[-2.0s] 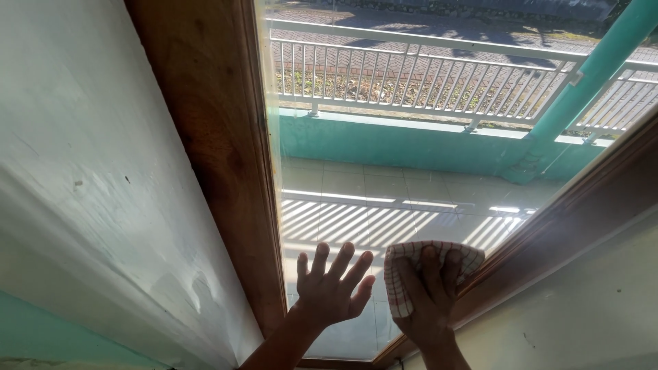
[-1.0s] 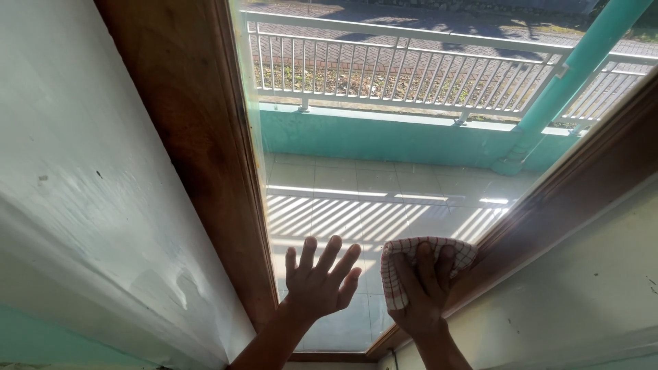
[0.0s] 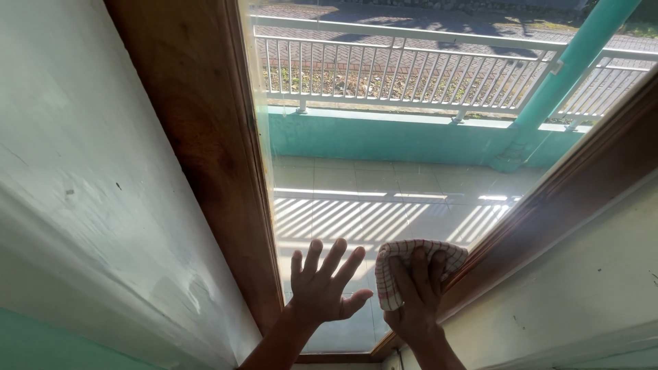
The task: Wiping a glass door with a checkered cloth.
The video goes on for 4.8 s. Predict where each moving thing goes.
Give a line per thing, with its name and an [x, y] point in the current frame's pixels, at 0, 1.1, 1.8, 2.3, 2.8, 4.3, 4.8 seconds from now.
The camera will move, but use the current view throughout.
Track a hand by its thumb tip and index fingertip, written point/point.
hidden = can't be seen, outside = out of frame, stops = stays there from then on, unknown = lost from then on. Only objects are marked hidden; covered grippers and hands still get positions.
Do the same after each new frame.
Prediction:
red and white checkered cloth: [416, 269] [407, 267] [421, 249] [421, 249] [413, 245] [444, 241] [442, 240]
left hand: [368, 292]/[362, 248] [366, 299]/[357, 249] [360, 286]/[351, 242] [360, 271]/[353, 232] [367, 289]/[359, 239] [355, 264]/[346, 227] [354, 264]/[345, 229]
right hand: [389, 283]/[395, 260] [378, 278]/[387, 254] [392, 265]/[395, 238] [391, 261]/[398, 237] [383, 261]/[386, 233] [414, 255]/[417, 231] [416, 253]/[418, 230]

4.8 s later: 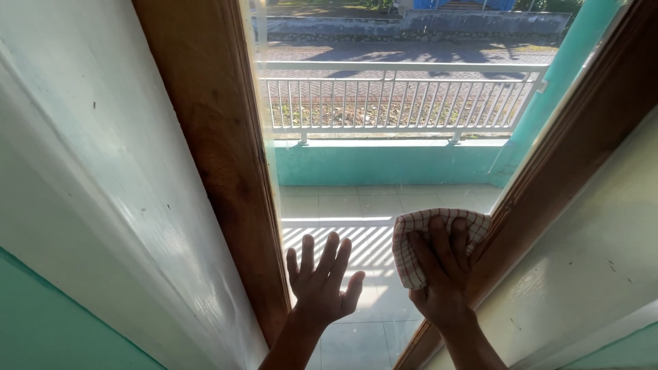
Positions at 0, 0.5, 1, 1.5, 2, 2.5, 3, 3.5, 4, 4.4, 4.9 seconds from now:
red and white checkered cloth: [437, 243] [428, 253] [390, 254] [364, 251] [347, 252] [334, 252] [327, 245] [336, 252] [344, 258] [347, 273] [350, 267]
left hand: [357, 271]/[346, 239] [366, 286]/[355, 245] [355, 256]/[343, 252] [388, 287]/[373, 249] [376, 264]/[358, 242] [354, 271]/[349, 246] [361, 248]/[345, 229] [367, 260]/[366, 238] [371, 270]/[371, 248] [367, 281]/[372, 261] [369, 278]/[376, 257]
right hand: [415, 258]/[415, 235] [400, 268]/[412, 247] [370, 290]/[382, 251] [376, 293]/[369, 269] [403, 277]/[419, 243] [394, 276]/[415, 240] [394, 274]/[419, 240] [395, 264]/[429, 233] [395, 265]/[424, 233] [395, 265]/[422, 236] [397, 266]/[418, 235]

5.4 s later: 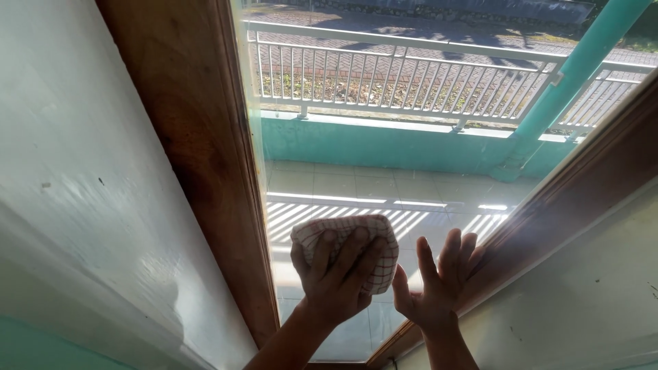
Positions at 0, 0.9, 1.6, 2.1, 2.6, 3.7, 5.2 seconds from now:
red and white checkered cloth: [347, 252] [339, 253] [327, 263] [328, 251] [331, 251] [332, 261] [323, 267]
left hand: [374, 264]/[380, 243] [367, 262]/[371, 243] [345, 278]/[351, 254] [357, 268]/[359, 243] [380, 278]/[367, 241] [373, 283]/[364, 253] [359, 284]/[352, 256]

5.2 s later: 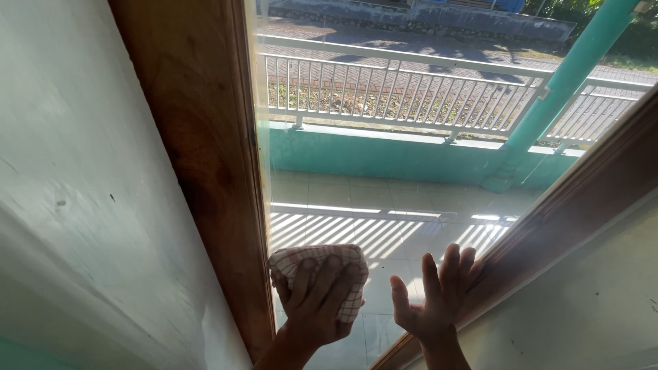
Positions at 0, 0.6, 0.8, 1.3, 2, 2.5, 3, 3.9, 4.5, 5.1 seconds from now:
red and white checkered cloth: [322, 280] [332, 277] [330, 280] [324, 274] [327, 283] [332, 288] [321, 285] [322, 282] [337, 274] [328, 285]
left hand: [358, 297]/[352, 269] [370, 297]/[362, 267] [363, 298]/[359, 270] [360, 291]/[355, 264] [364, 302]/[356, 273] [364, 305]/[362, 279] [351, 302]/[352, 277] [349, 301]/[352, 277] [369, 295]/[370, 267] [361, 297]/[357, 281]
right hand: [396, 278]/[429, 251] [395, 277]/[425, 251] [394, 278]/[423, 252] [396, 280]/[423, 254] [397, 279]/[422, 253] [396, 279]/[421, 255] [396, 280]/[420, 253] [382, 282]/[431, 252] stops

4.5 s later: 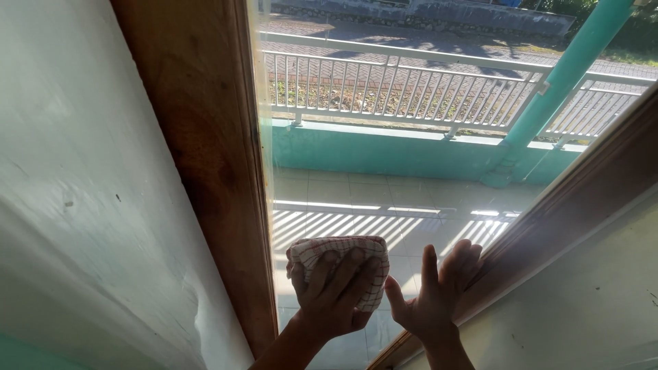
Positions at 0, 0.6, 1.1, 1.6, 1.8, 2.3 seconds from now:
red and white checkered cloth: [340, 270] [332, 282] [333, 278] [332, 280] [330, 286] [328, 286]
left hand: [372, 291]/[373, 263] [365, 293]/[360, 277] [366, 291]/[363, 271] [366, 291]/[364, 273] [362, 296]/[360, 278] [370, 306]/[361, 279]

